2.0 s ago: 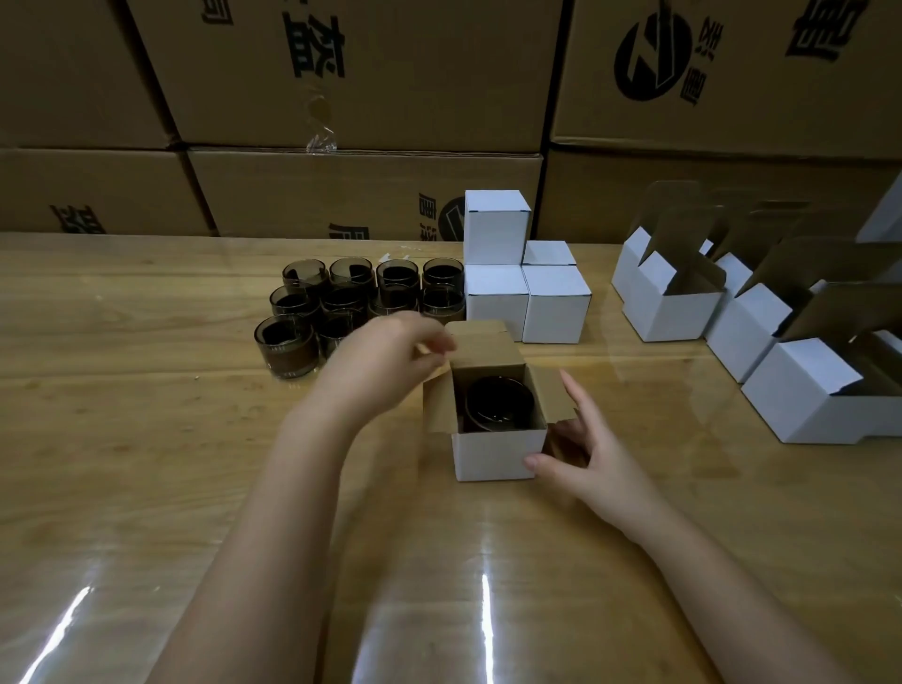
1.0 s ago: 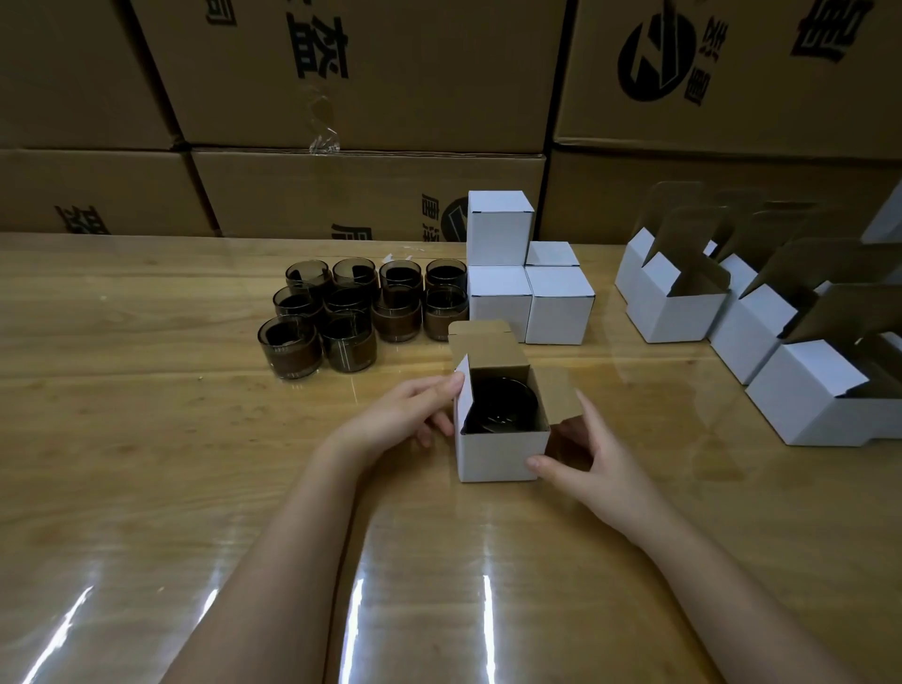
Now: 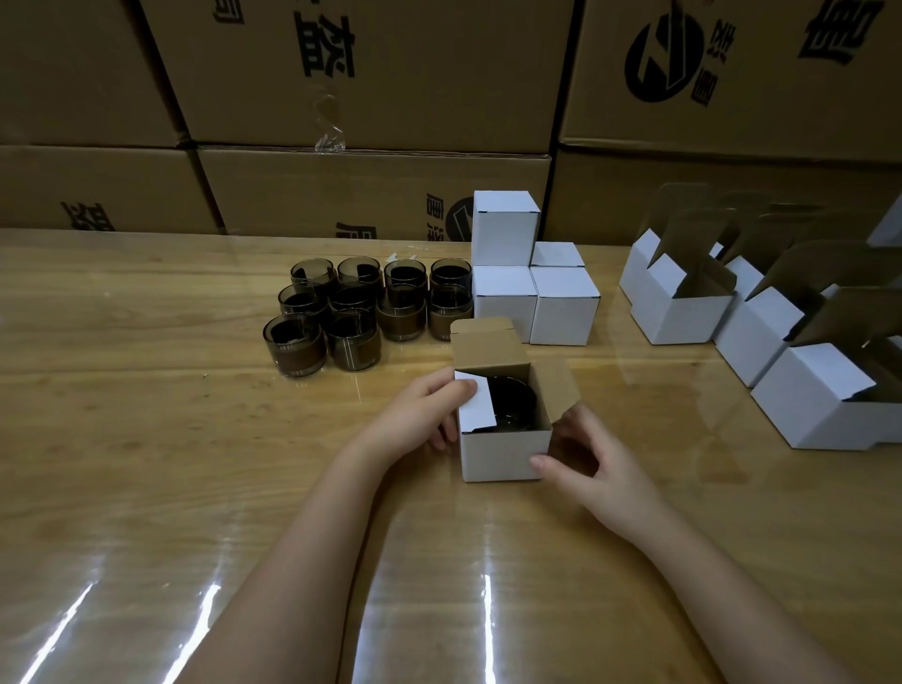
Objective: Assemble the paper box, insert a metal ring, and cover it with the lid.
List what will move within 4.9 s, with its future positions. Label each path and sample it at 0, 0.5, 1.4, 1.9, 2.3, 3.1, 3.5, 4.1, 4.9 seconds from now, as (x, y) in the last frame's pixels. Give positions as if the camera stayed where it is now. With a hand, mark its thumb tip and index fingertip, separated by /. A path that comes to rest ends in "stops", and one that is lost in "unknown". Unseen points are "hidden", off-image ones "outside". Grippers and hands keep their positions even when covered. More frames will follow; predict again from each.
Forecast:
left hand: (472, 381)/(491, 393) (478, 376)/(494, 391) (475, 375)/(496, 371) (472, 382)/(494, 359) (465, 390)/(495, 378) (482, 403)/(496, 384) (514, 440)/(523, 384) (511, 429)/(516, 382) (516, 396)/(524, 376)
right hand: (525, 457)/(540, 397) (530, 456)/(533, 386) (522, 464)/(525, 400) (519, 463)/(526, 396) (522, 462)/(531, 393) (526, 464)/(527, 391) (523, 464)/(535, 382) (523, 465)/(548, 378) (522, 464)/(543, 381)

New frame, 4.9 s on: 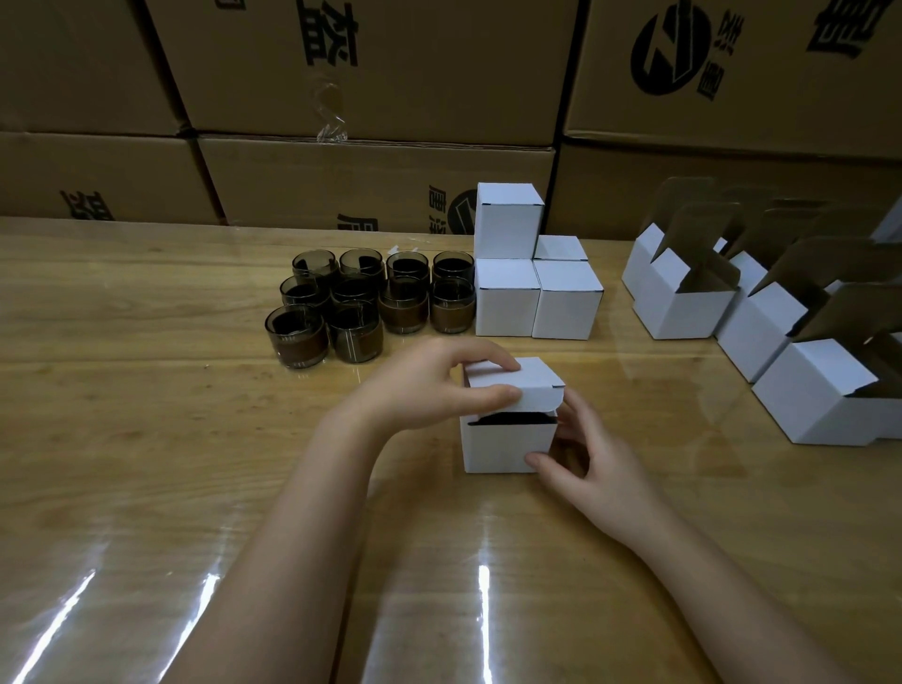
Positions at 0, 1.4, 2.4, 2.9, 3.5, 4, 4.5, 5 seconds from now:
left hand: (520, 389)/(528, 369) (514, 413)/(509, 376) (502, 393)/(505, 374) (502, 396)/(505, 374) (500, 399)/(503, 377) (499, 408)/(506, 385) (496, 405)/(495, 346) (502, 404)/(505, 353)
right hand: (524, 457)/(546, 373) (525, 458)/(560, 367) (533, 452)/(536, 395) (534, 453)/(534, 397) (534, 452)/(534, 398) (535, 454)/(531, 408) (536, 453)/(529, 407) (532, 453)/(530, 396)

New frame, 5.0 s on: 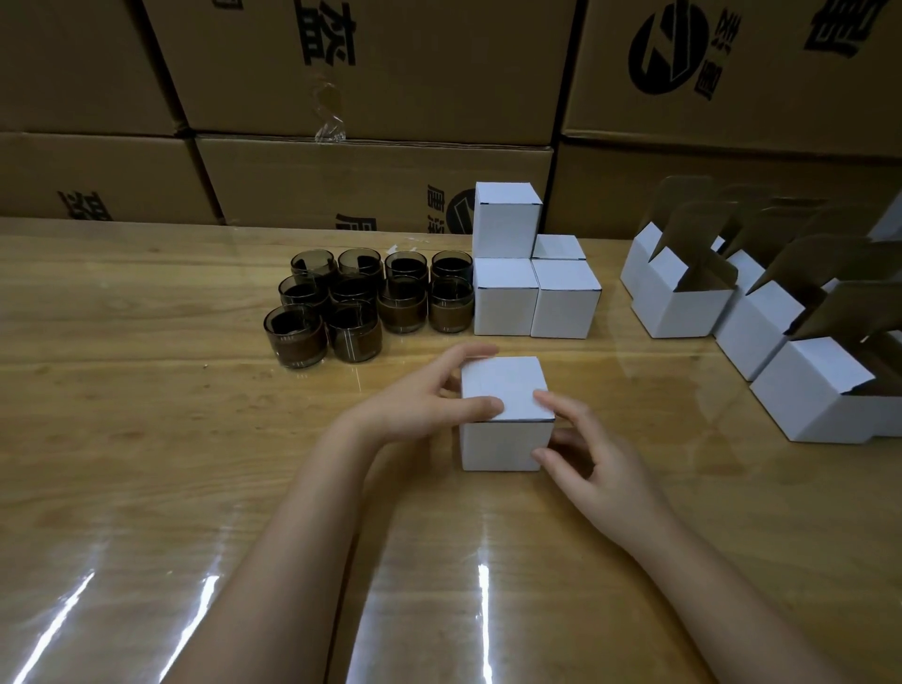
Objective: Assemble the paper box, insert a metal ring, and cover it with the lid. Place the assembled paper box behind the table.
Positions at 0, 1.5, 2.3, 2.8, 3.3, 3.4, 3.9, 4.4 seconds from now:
small white paper box: (506, 413) (505, 409) (604, 228) (573, 223) (568, 220) stops
left hand: (501, 403)/(504, 352) (497, 450)/(487, 359) (471, 402)/(471, 371) (472, 404)/(471, 381) (469, 404)/(471, 380) (470, 403)/(473, 380) (469, 400)/(474, 379) (473, 402)/(479, 388)
right hand: (531, 451)/(529, 395) (521, 443)/(534, 411) (612, 239)/(636, 217) (586, 239)/(598, 206) (583, 237)/(594, 201) (586, 239)/(593, 201) (598, 256)/(602, 226) (679, 325)/(673, 314)

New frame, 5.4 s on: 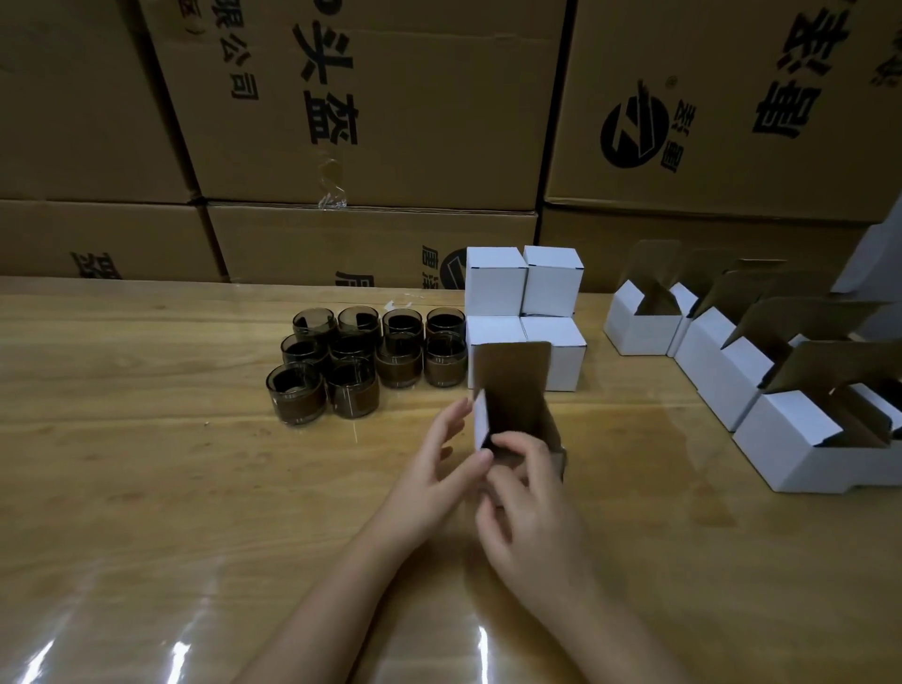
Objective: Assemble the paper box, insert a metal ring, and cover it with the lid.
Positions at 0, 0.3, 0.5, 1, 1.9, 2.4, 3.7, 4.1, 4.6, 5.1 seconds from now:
small white paper box: (519, 430) (520, 445) (522, 443) (502, 460) stops
left hand: (493, 453)/(474, 395) (512, 456)/(480, 397) (516, 444)/(484, 405) (466, 432)/(455, 407) (423, 433)/(430, 426) (465, 426)/(445, 434) (464, 428)/(457, 419) stops
right hand: (482, 497)/(475, 480) (564, 448)/(581, 415) (558, 447)/(569, 409) (540, 448)/(540, 437) (524, 465)/(533, 438) (527, 463)/(533, 437) (526, 468)/(524, 431) (552, 457)/(556, 445) (554, 461)/(548, 461) (536, 466)/(548, 446)

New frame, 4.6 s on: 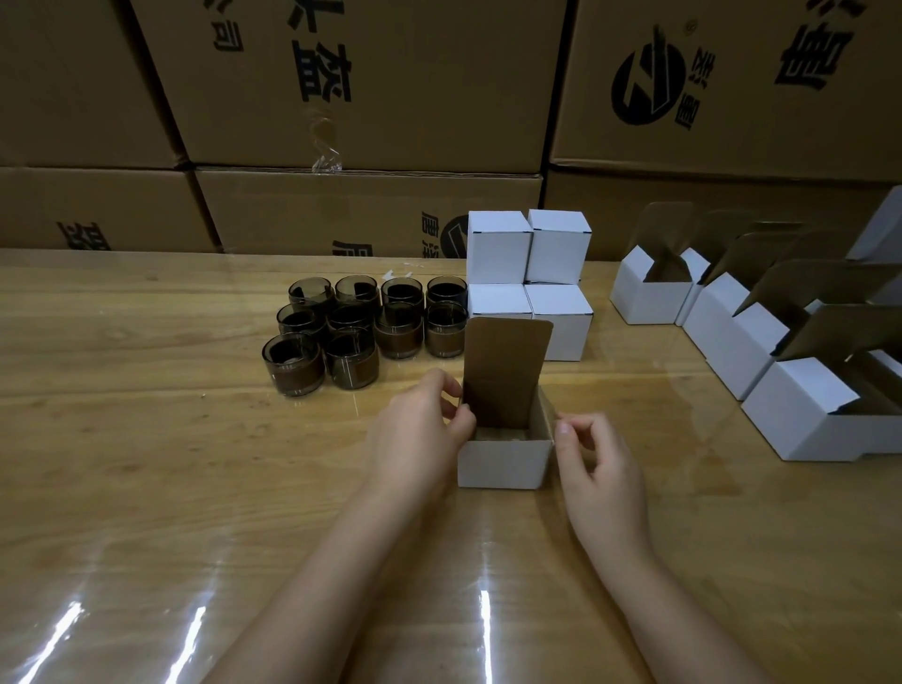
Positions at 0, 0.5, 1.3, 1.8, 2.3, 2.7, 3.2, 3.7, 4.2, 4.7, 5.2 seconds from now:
left hand: (464, 398)/(459, 388) (464, 398)/(458, 390) (467, 403)/(476, 344) (465, 404)/(471, 329) (466, 412)/(468, 340) (457, 399)/(466, 362) (465, 398)/(480, 368) (458, 395)/(479, 378) (498, 427)/(462, 349) (506, 473)/(442, 363) (447, 388)/(426, 338)
right hand: (560, 430)/(553, 430) (541, 436)/(554, 415) (534, 441)/(555, 404) (533, 449)/(550, 403) (534, 457)/(541, 402) (537, 459)/(536, 405) (543, 463)/(540, 404) (519, 459)/(537, 421) (493, 476)/(537, 411) (500, 469)/(532, 412) (501, 463)/(560, 381)

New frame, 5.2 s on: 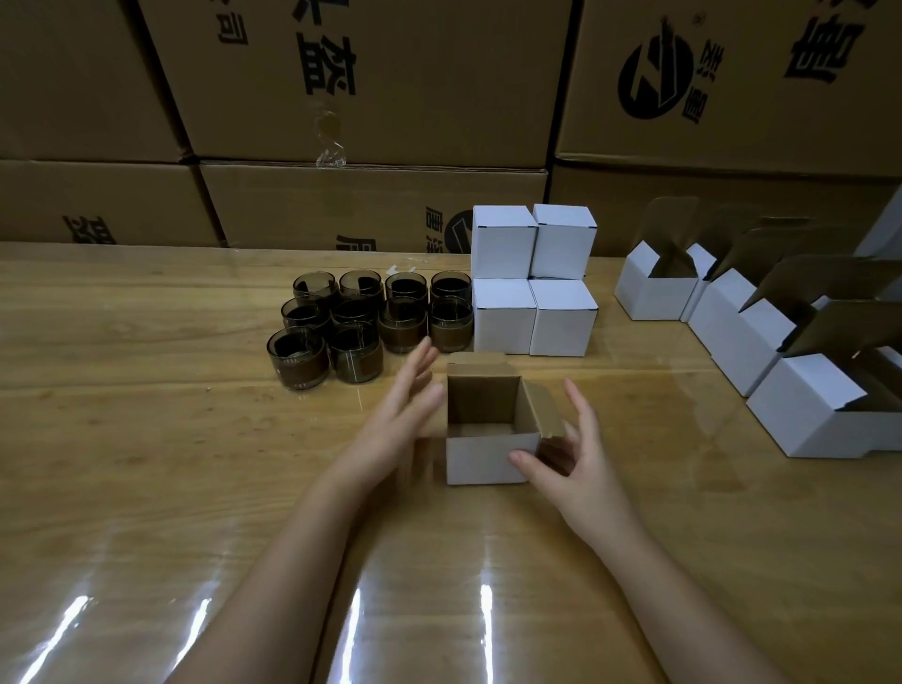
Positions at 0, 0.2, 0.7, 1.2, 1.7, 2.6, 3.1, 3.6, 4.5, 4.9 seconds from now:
dark glass cup with brown band: (355, 353) (355, 353) (353, 362) (464, 327) (488, 395) (488, 408) stops
left hand: (451, 382)/(430, 332) (371, 365)/(356, 334) (352, 384)/(352, 369) (443, 347)/(453, 324) (474, 402)/(485, 382) (418, 419)/(431, 414) (428, 379)/(454, 392) (473, 397)/(469, 395) (466, 394)/(472, 393) (466, 392)/(471, 391)
right hand: (504, 457)/(564, 375) (503, 457)/(558, 378) (507, 455)/(552, 382) (507, 455)/(550, 380) (507, 456)/(550, 382) (507, 454)/(553, 383) (506, 452)/(547, 388) (507, 456)/(536, 400) (508, 458)/(529, 388) (514, 458)/(513, 397)

